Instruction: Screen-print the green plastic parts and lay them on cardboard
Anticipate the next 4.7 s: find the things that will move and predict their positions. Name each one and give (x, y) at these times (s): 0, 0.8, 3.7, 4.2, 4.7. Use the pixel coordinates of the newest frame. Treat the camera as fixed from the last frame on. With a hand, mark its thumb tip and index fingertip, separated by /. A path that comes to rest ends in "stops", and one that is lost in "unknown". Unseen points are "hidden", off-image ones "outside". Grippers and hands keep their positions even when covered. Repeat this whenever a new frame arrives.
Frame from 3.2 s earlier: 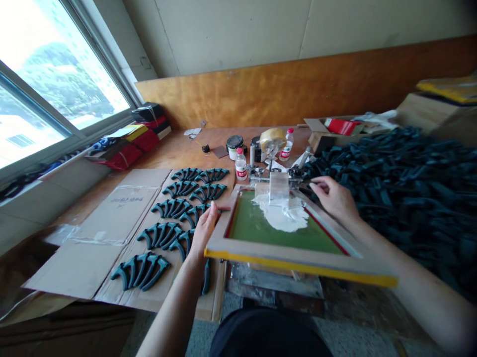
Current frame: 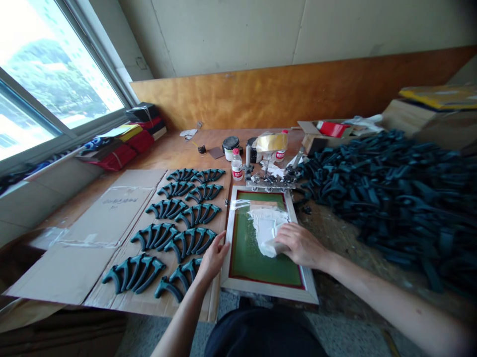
screen-printing frame with green mesh: (265, 241) (276, 169) (289, 157) stops
green plastic handle: hidden (273, 235) hidden hidden (161, 286)
left hand: (229, 242)/(226, 233) (223, 189)/(235, 194) unknown
right hand: (278, 243)/(272, 242) (281, 235)/(287, 240) (409, 239)/(404, 234) (319, 249)/(311, 247) (279, 260)/(273, 260)

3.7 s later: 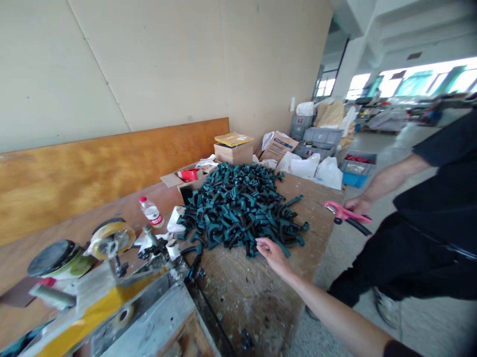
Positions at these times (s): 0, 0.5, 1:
right hand: (258, 246)/(256, 242) outside outside

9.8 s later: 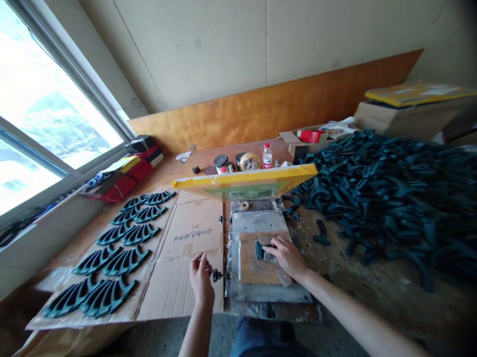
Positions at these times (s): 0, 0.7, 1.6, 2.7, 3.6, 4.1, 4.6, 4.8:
screen-printing frame with green mesh: (246, 184) (251, 233) (253, 252) (243, 210) (239, 181) (239, 181) (247, 245) (251, 251)
small squeegee: (254, 182) (254, 182) (258, 248) (238, 210) stops
green plastic handle: (265, 249) hidden hidden (265, 249) (223, 261) (200, 267) stops
green plastic handle: hidden hidden hidden hidden (325, 222) (265, 250) hidden hidden
left hand: (206, 254)/(204, 255) (201, 223)/(211, 229) (223, 257)/(220, 247) (193, 208)/(207, 206) unknown
right hand: (270, 251)/(262, 250) (295, 221)/(292, 217) (265, 248)/(264, 253) (288, 215)/(288, 213) (328, 229)/(318, 228) (272, 248)/(269, 247) (285, 226)/(280, 223) (267, 220)/(262, 208)

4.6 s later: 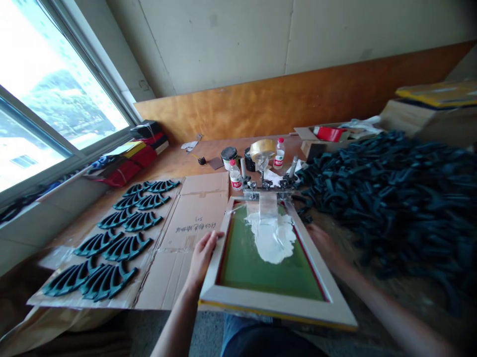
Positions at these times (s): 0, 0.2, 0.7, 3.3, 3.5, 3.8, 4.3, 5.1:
screen-printing frame with green mesh: (267, 251) (264, 255) (261, 254) (272, 223) (264, 257) (262, 255) (262, 255) (272, 182)
small squeegee: (268, 205) (268, 205) (274, 251) (267, 189) (267, 189) (261, 224) (270, 255) hidden
left hand: (218, 234)/(223, 233) (229, 251)/(224, 240) (228, 251)/(225, 242) (204, 209)/(218, 216) (219, 246)/(221, 238) (226, 256)/(223, 244) (226, 256)/(225, 246) (202, 186)/(217, 187)
right hand: (299, 229)/(293, 225) (280, 221)/(275, 208) (282, 258)/(282, 265) (282, 255)/(269, 248) unknown

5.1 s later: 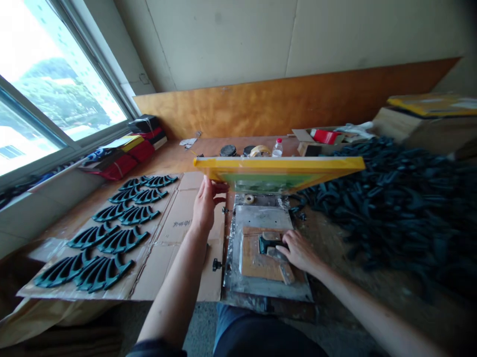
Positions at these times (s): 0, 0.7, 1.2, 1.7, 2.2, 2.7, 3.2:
screen-printing frame with green mesh: (272, 174) (268, 172) (268, 172) (263, 243) (259, 245) stops
small squeegee: hidden hidden hidden (268, 203) (264, 218) (274, 251) (267, 239)
green plastic handle: (269, 244) hidden hidden (181, 261) stops
green plastic handle: hidden (352, 238) (269, 243) hidden hidden hidden hidden
right hand: (280, 242)/(285, 242) (351, 248)/(340, 246) (281, 242)/(269, 236) (298, 230)/(289, 228) (270, 224)/(270, 220) (275, 254)/(277, 259) (268, 242)/(264, 238)

